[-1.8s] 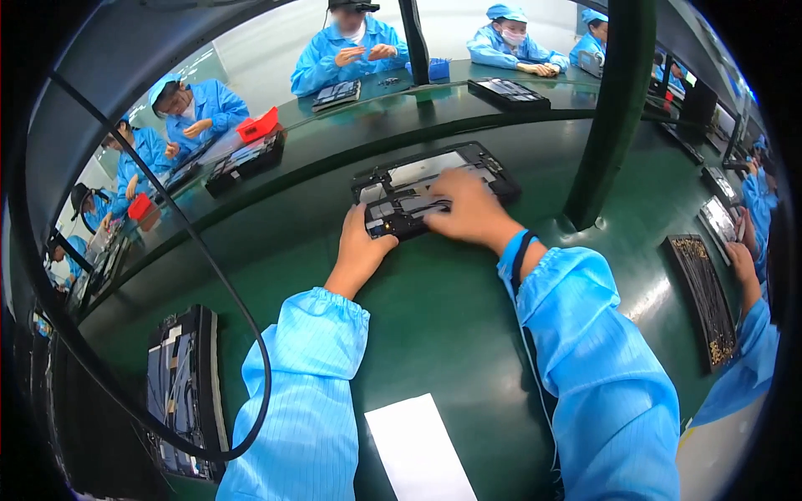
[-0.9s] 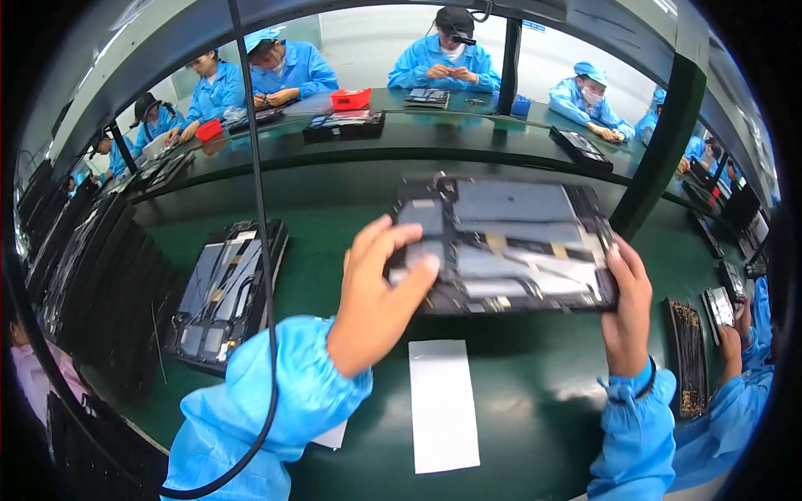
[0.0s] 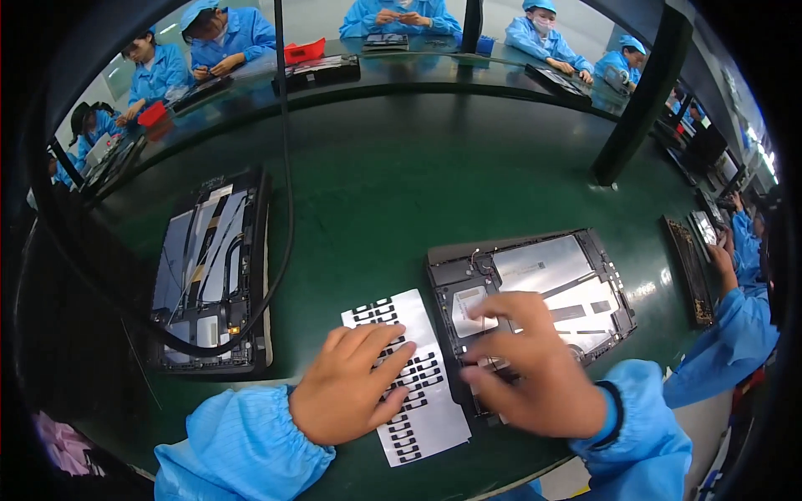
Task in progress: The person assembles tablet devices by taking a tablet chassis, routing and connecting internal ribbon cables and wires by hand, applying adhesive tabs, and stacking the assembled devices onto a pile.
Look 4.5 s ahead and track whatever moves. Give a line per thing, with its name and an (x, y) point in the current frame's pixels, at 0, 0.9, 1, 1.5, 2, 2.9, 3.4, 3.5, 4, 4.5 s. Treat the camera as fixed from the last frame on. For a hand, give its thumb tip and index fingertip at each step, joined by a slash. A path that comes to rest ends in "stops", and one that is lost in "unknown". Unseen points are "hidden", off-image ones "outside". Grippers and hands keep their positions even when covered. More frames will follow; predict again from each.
white sheet of black adhesive tabs: (405, 376) (395, 380) (395, 381) (396, 381) (386, 353) stops
left hand: (400, 392)/(412, 351) (374, 399)/(393, 357) (373, 398)/(392, 357) (376, 391)/(395, 346) (476, 451)/(510, 434) (494, 443)/(513, 430) (515, 419)/(524, 404) (517, 420)/(525, 406) (528, 422)/(528, 407) (499, 420)/(512, 412)
right hand: (486, 371)/(485, 355) (415, 370)/(421, 354) (412, 374)/(417, 354) (421, 372)/(424, 354) (600, 372)/(601, 372) (563, 393)/(567, 386) (572, 397)/(578, 384) (566, 401)/(571, 383) (565, 402)/(568, 378) (571, 387)/(569, 377)

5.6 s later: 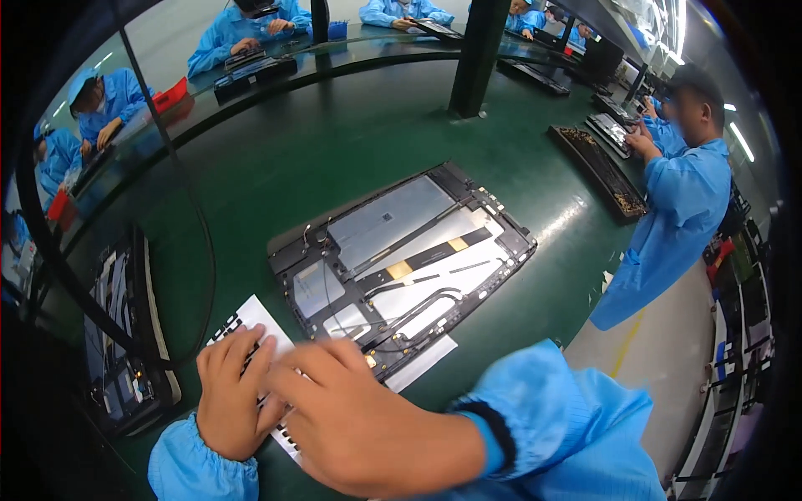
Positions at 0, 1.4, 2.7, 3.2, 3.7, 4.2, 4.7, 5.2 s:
open tablet chassis: (403, 266) (424, 240) (401, 249) (398, 270) (404, 260) (397, 258) (410, 271) (407, 222)
white sheet of black adhesive tabs: (266, 376) (283, 399) stops
left hand: (276, 395)/(265, 344) (469, 350)/(481, 322) (467, 350)/(491, 314) (336, 424)/(271, 312) (406, 408)/(409, 342) (401, 399)/(421, 344) (323, 287)/(298, 231) (316, 328)/(288, 194)
right hand: (310, 440)/(307, 418) (513, 297)/(515, 288) (514, 289)/(513, 277) (513, 292)/(515, 218) (473, 336)/(466, 310) (450, 332)/(450, 322) (529, 290)/(540, 229) (518, 247)/(523, 164)

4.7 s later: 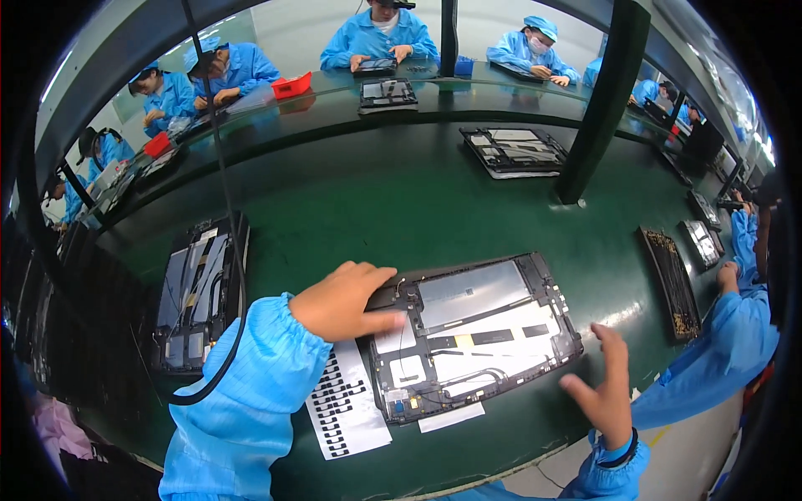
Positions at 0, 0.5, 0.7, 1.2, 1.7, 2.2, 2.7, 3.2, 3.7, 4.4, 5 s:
open tablet chassis: (474, 336) (484, 300) (446, 289) (231, 273) (189, 297) (188, 300) (186, 293) stops
open tablet chassis: (516, 152) (516, 152) (516, 152) (516, 152) (516, 152) (516, 152) (516, 152) (516, 152) (432, 159) (475, 224) (493, 355)
left hand: (398, 328)/(391, 271) (381, 361)/(394, 249) (350, 352)/(325, 235) (171, 321)/(176, 282) (152, 313)/(160, 300) (159, 326)/(155, 291) (143, 388)/(135, 375) (365, 238)/(367, 211) (381, 163)/(358, 154) (389, 234)/(382, 194) (353, 444)/(363, 409)
right hand: (565, 383)/(594, 333) (569, 345)/(600, 269) (567, 296)/(575, 216) (287, 149)/(300, 130) (196, 296)/(232, 248) (185, 309)/(219, 260) (318, 250)/(330, 233) (514, 176)/(514, 177) (473, 148)/(484, 164) (573, 211)/(553, 215) (583, 318)/(587, 304)

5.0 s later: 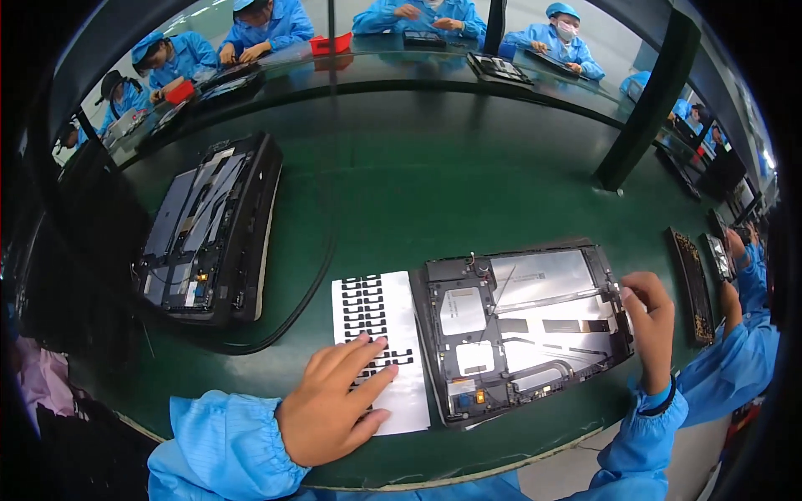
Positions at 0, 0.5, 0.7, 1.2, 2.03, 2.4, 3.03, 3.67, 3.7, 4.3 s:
white sheet of black adhesive tabs: (378, 353) (364, 354) (354, 354) (356, 355) (346, 349) (372, 349) (364, 325) stops
open tablet chassis: (526, 328) (520, 315) stops
left hand: (376, 412)/(394, 371) (375, 389)/(385, 342) (370, 390)/(379, 342) (352, 384)/(368, 342) (346, 384)/(357, 339) (356, 395)/(378, 351) (470, 434)/(496, 419) (460, 441)/(491, 424) (457, 442)/(488, 425) (447, 443)/(485, 425)
right hand: (622, 297)/(626, 284) (414, 355)/(420, 348) (401, 356)/(406, 345) (372, 363)/(380, 345) (358, 373)/(364, 349) (504, 468)/(512, 455) (570, 403)/(572, 393) (585, 402)/(589, 391) (587, 399)/(590, 389) (595, 375)/(598, 373)

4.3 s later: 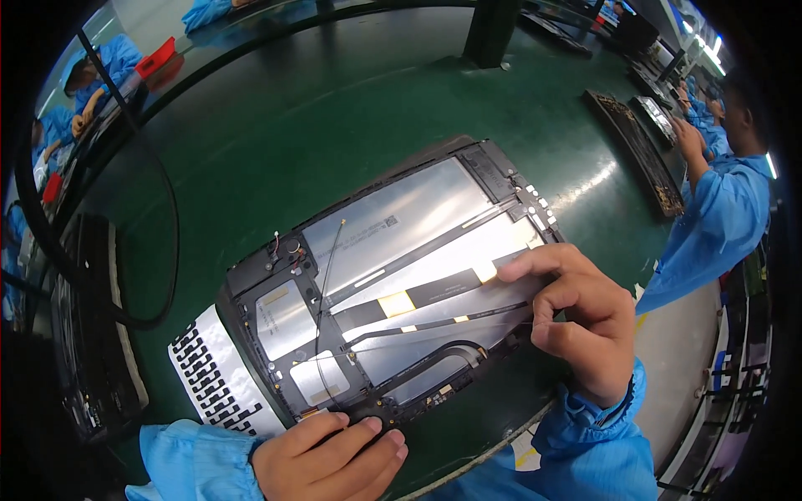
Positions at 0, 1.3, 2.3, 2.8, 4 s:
white sheet of black adhesive tabs: (223, 378) (223, 378) (223, 378) (223, 378) (238, 403)
left hand: (364, 477)/(395, 450) (375, 475)/(398, 455) (395, 449)/(409, 427) (404, 455)/(418, 431) (254, 414)/(251, 384)
right hand: (537, 340)/(541, 337) (466, 410)/(471, 398) (466, 408)/(462, 395) (469, 403)/(464, 396) (267, 423)/(265, 394)

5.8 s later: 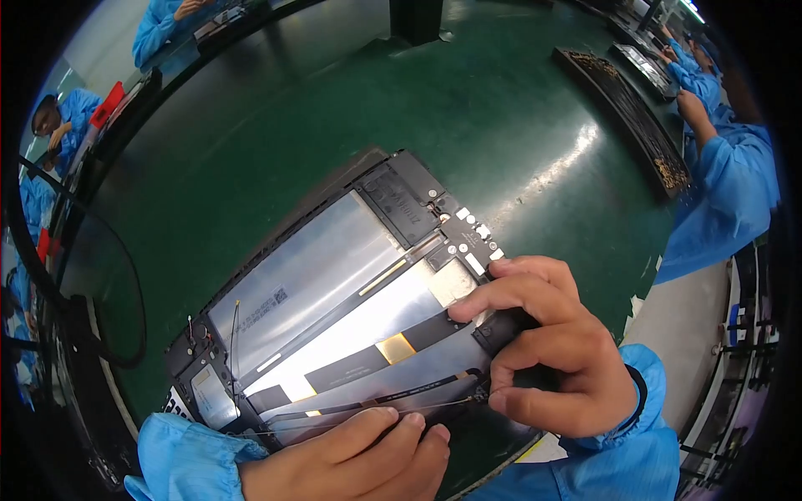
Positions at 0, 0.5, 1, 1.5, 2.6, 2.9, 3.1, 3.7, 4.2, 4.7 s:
open tablet chassis: (348, 313) (346, 311) (346, 308) (350, 306) (347, 327) (332, 346) (334, 353) (321, 354) (339, 336) (202, 307)
left hand: (409, 479)/(432, 456) (432, 471)/(449, 448) (458, 450)/(466, 423) (464, 449)/(465, 419) outside/(285, 496) (264, 489)/(244, 466) (288, 488)/(266, 458) outside/(245, 466) (282, 463)/(217, 402) (165, 485)/(103, 405)
right hand: (507, 409)/(506, 396) (504, 413)/(506, 397) (523, 395)/(528, 382) (505, 395)/(507, 384) (557, 344)/(562, 325) (539, 358)/(551, 341) (455, 445)/(444, 441) (452, 471)/(456, 466) (539, 316)/(571, 251) (480, 419)/(525, 173)

